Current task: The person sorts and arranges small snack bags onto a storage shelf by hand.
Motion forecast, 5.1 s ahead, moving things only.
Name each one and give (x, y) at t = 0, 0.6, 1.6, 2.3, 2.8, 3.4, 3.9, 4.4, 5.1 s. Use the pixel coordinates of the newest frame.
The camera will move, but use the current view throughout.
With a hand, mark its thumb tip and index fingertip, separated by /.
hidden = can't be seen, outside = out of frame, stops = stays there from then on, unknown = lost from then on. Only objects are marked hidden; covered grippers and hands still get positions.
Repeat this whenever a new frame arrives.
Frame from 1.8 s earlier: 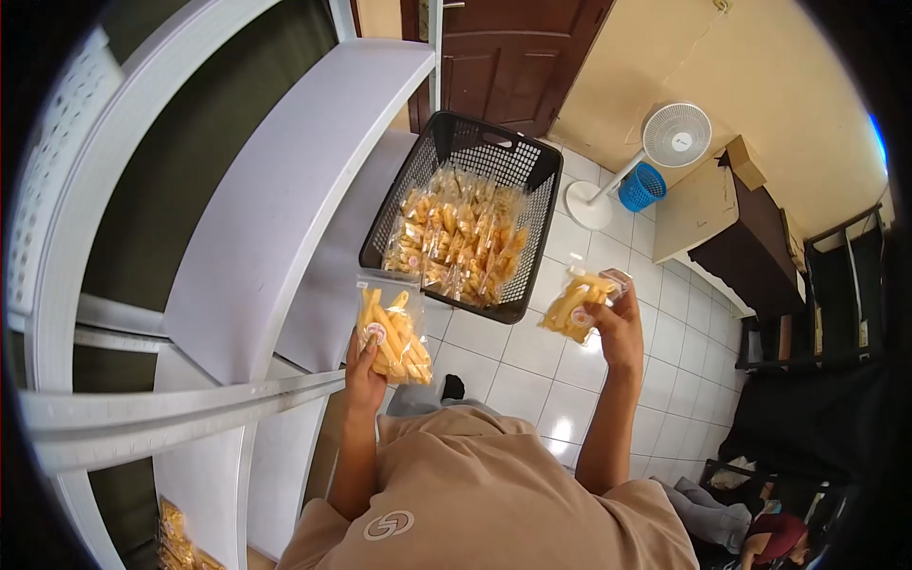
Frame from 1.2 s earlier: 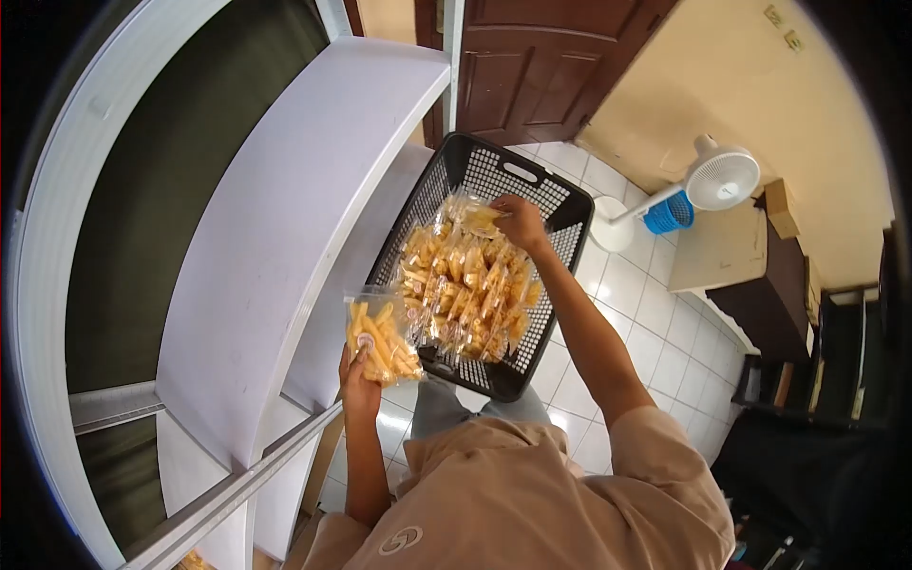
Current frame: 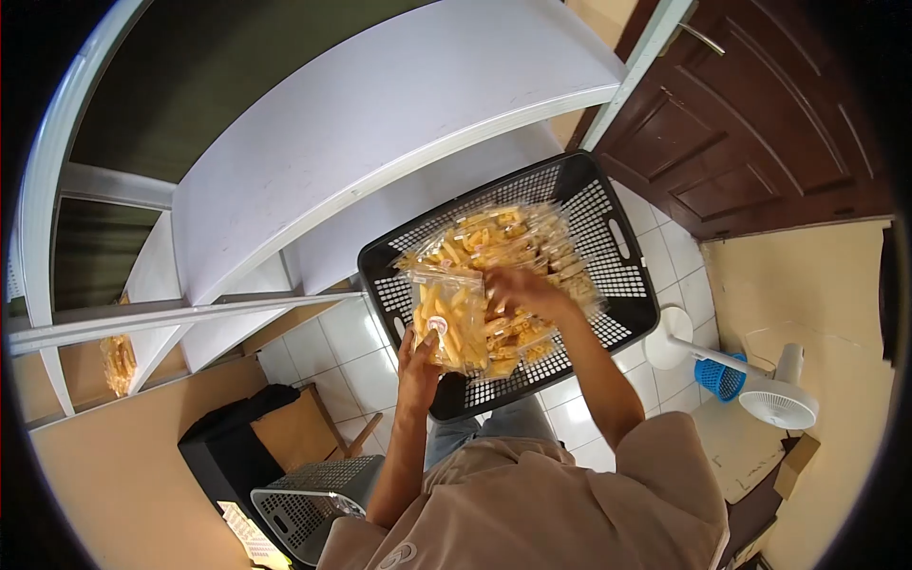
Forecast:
clear bag of yellow snack sticks: (449, 321) (439, 311) (465, 312) hidden hidden hidden hidden hidden hidden
clear bag of yellow snack sticks: hidden hidden hidden (107, 407) (110, 391) (113, 397) (122, 415) (177, 421) (394, 387)
clear bag of yellow snack sticks: (123, 312) (123, 312) (123, 312) (123, 312) (123, 312) (124, 312) (153, 328) (292, 413) (590, 377)
left hand: (428, 336)/(427, 313) (434, 332)/(434, 317) (462, 333)/(449, 309) (238, 411)/(231, 402) (127, 365)/(121, 368) (133, 368)/(127, 374) (150, 389)/(150, 392) (221, 398)/(218, 380) (419, 351)/(417, 335)
right hand: (488, 292)/(481, 282) (534, 228)/(530, 211) (549, 233)/(552, 221) (579, 227)/(564, 231) (251, 428)/(250, 414) (113, 325)/(108, 313) (141, 346)/(135, 321) (257, 426)/(266, 407) (598, 385)/(600, 370)

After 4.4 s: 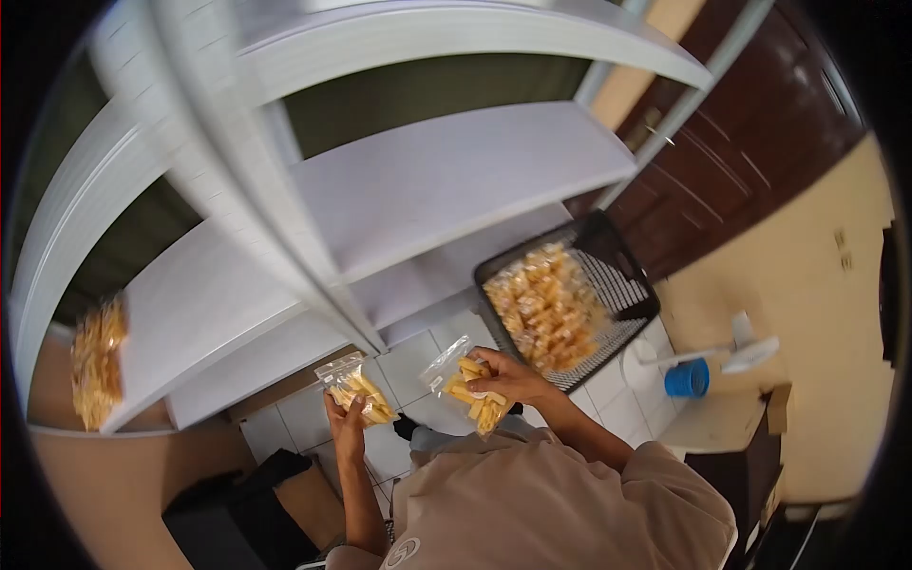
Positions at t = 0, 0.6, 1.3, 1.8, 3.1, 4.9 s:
clear bag of yellow snack sticks: (358, 390) (624, 281) (606, 270) (592, 266) hidden hidden
clear bag of yellow snack sticks: (470, 386) (651, 322) (610, 265) (578, 265) (573, 287) hidden
left hand: (356, 395)/(339, 379) (581, 302)/(575, 295) (587, 290)/(585, 284) (574, 294)/(572, 292) (514, 441)/(506, 432) unknown
right hand: (465, 387)/(462, 372) (665, 311)/(661, 306) (625, 264)/(625, 258) (585, 267)/(581, 262) (579, 292)/(574, 287) unknown

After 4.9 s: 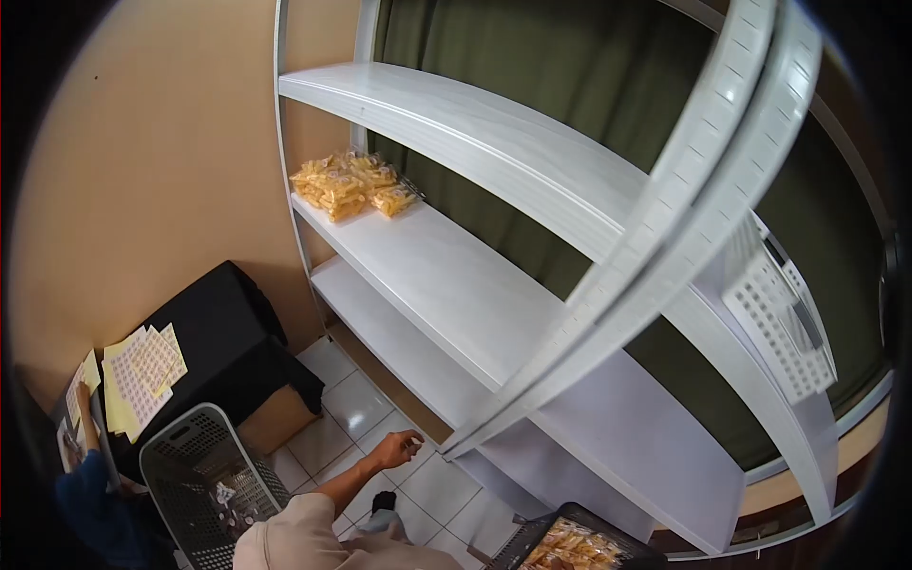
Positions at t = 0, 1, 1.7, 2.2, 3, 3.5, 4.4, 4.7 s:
clear bag of yellow snack sticks: hidden (327, 168) (313, 158) (330, 159) (561, 511) outside outside outside
clear bag of yellow snack sticks: (342, 198) (342, 198) (345, 192) (367, 216) (535, 563) outside outside outside

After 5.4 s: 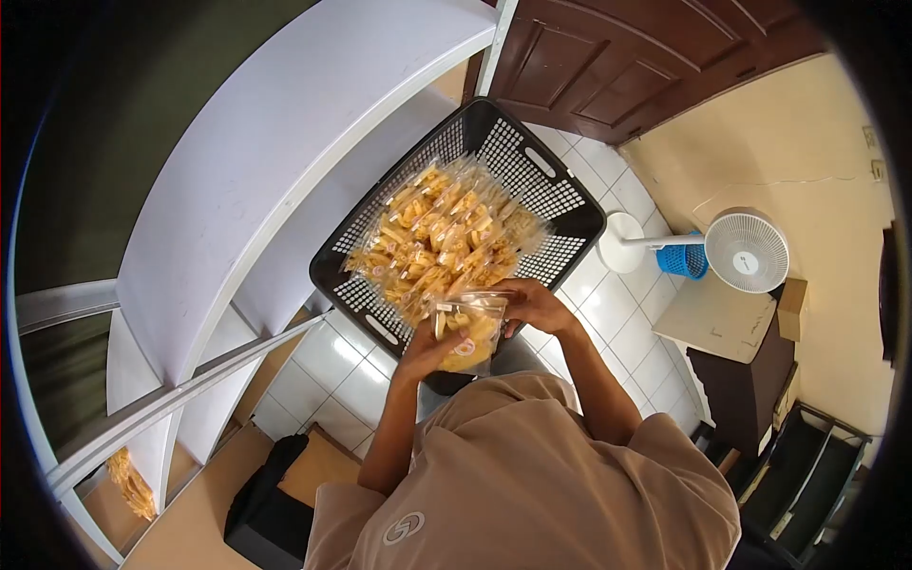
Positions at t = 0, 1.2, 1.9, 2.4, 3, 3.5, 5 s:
clear bag of yellow snack sticks: (466, 331) (527, 228) (513, 233) hidden hidden hidden hidden
left hand: (463, 329)/(461, 315) (518, 251)/(521, 236) (516, 253)/(511, 245) (500, 300)/(481, 288) (369, 495)/(362, 488) (346, 539)/(344, 532) (105, 448)/(99, 448)
right hand: (498, 309)/(487, 291) (577, 209)/(570, 199) (603, 195)/(596, 189) (514, 205)/(515, 205) (498, 172)/(514, 168) (261, 439)/(262, 436) (116, 455)/(116, 440)

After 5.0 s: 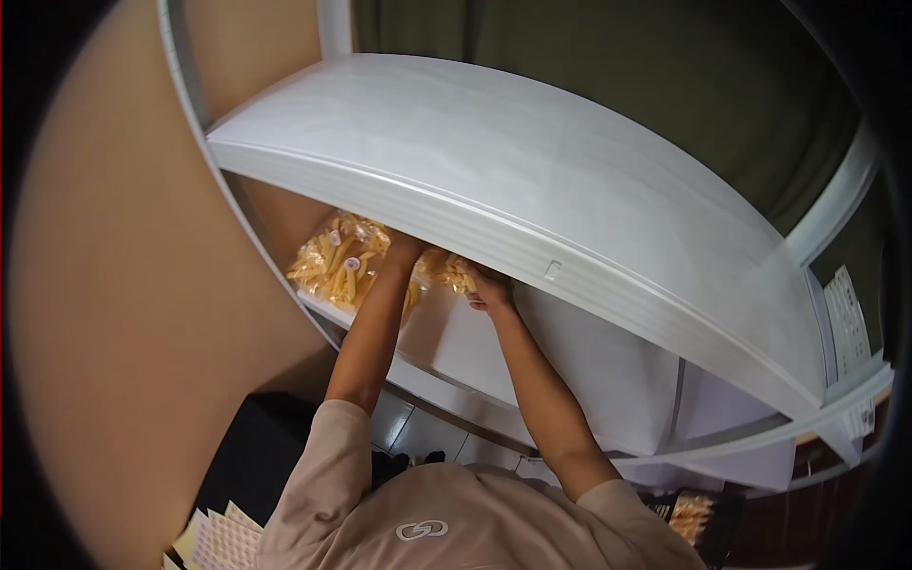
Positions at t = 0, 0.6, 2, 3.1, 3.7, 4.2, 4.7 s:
clear bag of yellow snack sticks: (425, 265) (481, 307) (716, 568) (697, 559) (694, 553) hidden hidden
clear bag of yellow snack sticks: (459, 275) (561, 360) outside outside (708, 567) (688, 564) (688, 560)
left hand: (446, 224)/(431, 201) (492, 305)/(485, 270) (715, 568)/(716, 568) (690, 567)/(695, 562) stops
right hand: (464, 266)/(477, 268) (561, 370)/(557, 346) outside outside outside/(710, 569) outside/(682, 566) outside/(682, 568)

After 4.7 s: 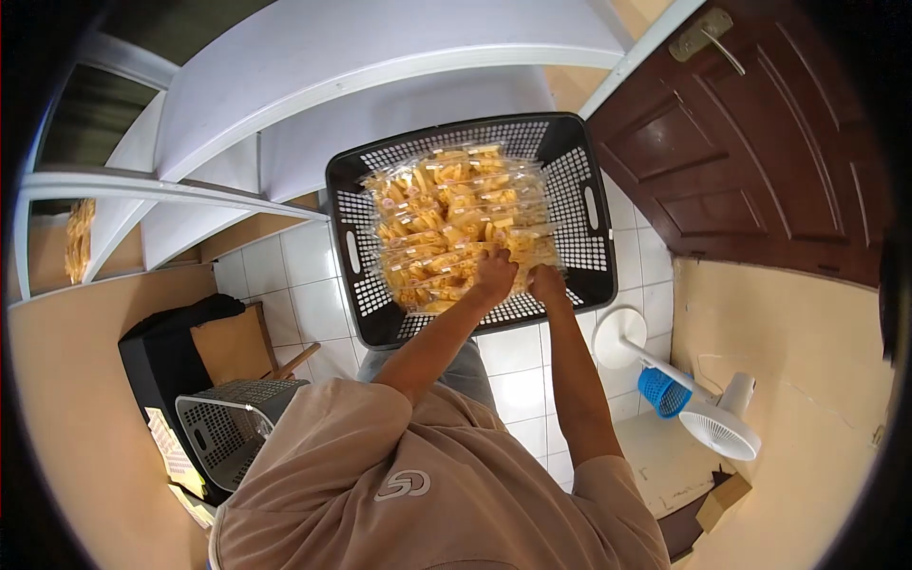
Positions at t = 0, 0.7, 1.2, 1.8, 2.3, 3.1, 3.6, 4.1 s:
clear bag of yellow snack sticks: hidden hidden hidden (70, 231) (70, 231) (93, 217) (99, 227) (109, 253)
clear bag of yellow snack sticks: hidden hidden (88, 209) (88, 209) (88, 209) (106, 202) (109, 215) (123, 283)
left hand: (507, 273)/(513, 263) (286, 307)/(285, 292) (178, 368)/(174, 361) (127, 335)/(127, 332) (65, 248)/(64, 246) (88, 211)/(85, 202) (95, 213)/(97, 203) (105, 251)/(106, 221)
right hand: (533, 285)/(533, 278) (480, 280)/(481, 276) (195, 282)/(199, 277) (110, 266)/(113, 264) (93, 227)/(94, 221) (95, 202)/(96, 191) (93, 216)/(105, 181) (105, 288)/(121, 244)

